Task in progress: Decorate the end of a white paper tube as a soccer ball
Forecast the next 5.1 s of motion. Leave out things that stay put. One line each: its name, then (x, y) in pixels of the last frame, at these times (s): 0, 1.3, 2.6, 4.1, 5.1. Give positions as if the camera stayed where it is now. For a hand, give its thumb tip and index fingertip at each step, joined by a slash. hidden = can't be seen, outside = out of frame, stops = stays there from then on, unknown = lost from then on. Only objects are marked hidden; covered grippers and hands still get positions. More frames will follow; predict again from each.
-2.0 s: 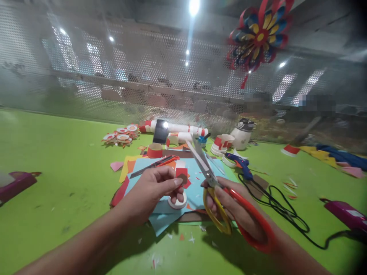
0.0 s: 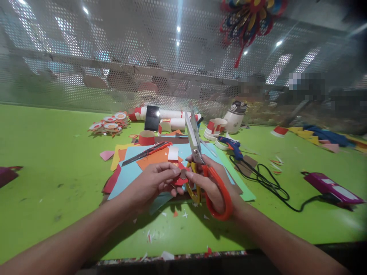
left hand: (184, 171)/(182, 178) (189, 175)/(182, 184) (189, 178)/(183, 186) (191, 180)/(183, 187) (186, 175)/(187, 185)

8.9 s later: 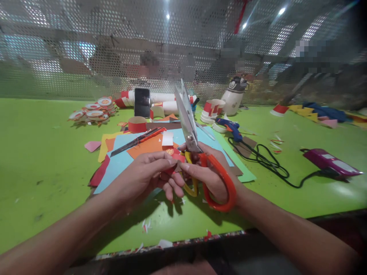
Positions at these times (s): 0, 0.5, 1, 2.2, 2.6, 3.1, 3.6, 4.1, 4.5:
large scissors with red and yellow handles: (194, 147) (193, 147) (196, 143) (204, 168) (202, 170) (203, 171) stops
small red and brown paper piece: (177, 164) (177, 164) (175, 157) (158, 137) (158, 139) (159, 140) stops
left hand: (180, 163)/(180, 173) (183, 165)/(180, 174) (179, 161)/(173, 168) (165, 140)/(157, 150) (165, 141)/(160, 150) (166, 142)/(160, 153) (167, 143)/(161, 153) stops
right hand: (180, 163)/(180, 151) (181, 163)/(179, 151) (190, 148)/(186, 157) (202, 184)/(187, 178) (202, 184)/(191, 185) (201, 186)/(184, 181) (203, 186)/(183, 182) (202, 187)/(182, 181) (200, 188)/(183, 179)

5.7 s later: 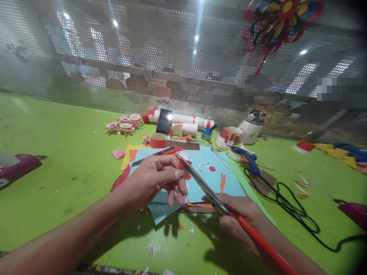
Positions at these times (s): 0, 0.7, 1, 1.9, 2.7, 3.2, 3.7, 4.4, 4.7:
large scissors with red and yellow handles: (220, 205) (210, 179) (204, 178) (220, 176) (219, 182) (217, 183) (213, 178) (217, 194) (216, 199)
small red and brown paper piece: (183, 169) (193, 195) (191, 196) (198, 186) (197, 187) (197, 187) (184, 173) (178, 161) (180, 165)
left hand: (188, 172)/(183, 177) (196, 201)/(194, 204) (197, 204)/(196, 208) (198, 195)/(199, 193) (201, 191)/(198, 196) (200, 193)/(194, 199) (189, 175)/(185, 180) (183, 164)/(178, 172) (187, 169)/(182, 176)
right hand: (217, 219)/(201, 213) (202, 195)/(194, 181) (194, 200)/(187, 183) (205, 186)/(204, 170) (204, 188)/(202, 172) (199, 191)/(200, 174) (205, 181)/(200, 183) (214, 211)/(203, 203) (213, 215)/(199, 202)

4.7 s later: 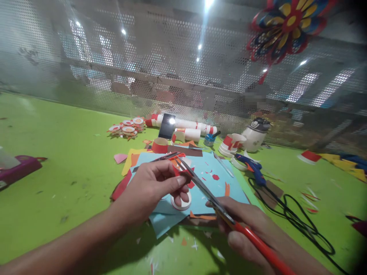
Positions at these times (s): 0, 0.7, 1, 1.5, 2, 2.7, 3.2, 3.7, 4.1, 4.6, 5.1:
right hand: (222, 233)/(204, 215) (221, 234)/(201, 212) (225, 233)/(205, 220) (224, 231)/(211, 229) (223, 231)/(204, 221) (223, 232)/(206, 222) (219, 233)/(199, 213) stops

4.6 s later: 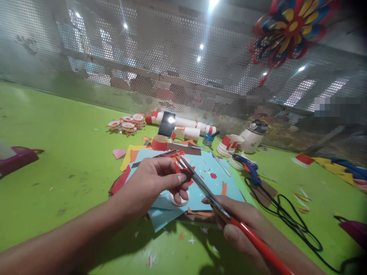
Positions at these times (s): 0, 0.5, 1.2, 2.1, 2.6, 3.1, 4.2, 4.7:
large scissors with red and yellow handles: (220, 210) (220, 210) (223, 211) (223, 186) (209, 186) (225, 182) (231, 190) (239, 194)
small red and brown paper piece: (186, 173) (187, 173) (187, 174) (189, 183) (194, 206) (206, 200) (201, 195) (198, 193)
left hand: (193, 178)/(188, 183) (193, 178)/(188, 184) (192, 180)/(186, 184) (197, 187)/(188, 194) (203, 217)/(198, 222) (198, 211)/(203, 209) (207, 201)/(197, 213) (204, 198)/(188, 211)
right hand: (219, 227)/(197, 207) (217, 226)/(198, 209) (217, 232)/(197, 212) (216, 198)/(210, 191) (198, 206)/(192, 191) (210, 193)/(208, 177) (207, 191)/(211, 178) (220, 195)/(216, 182)

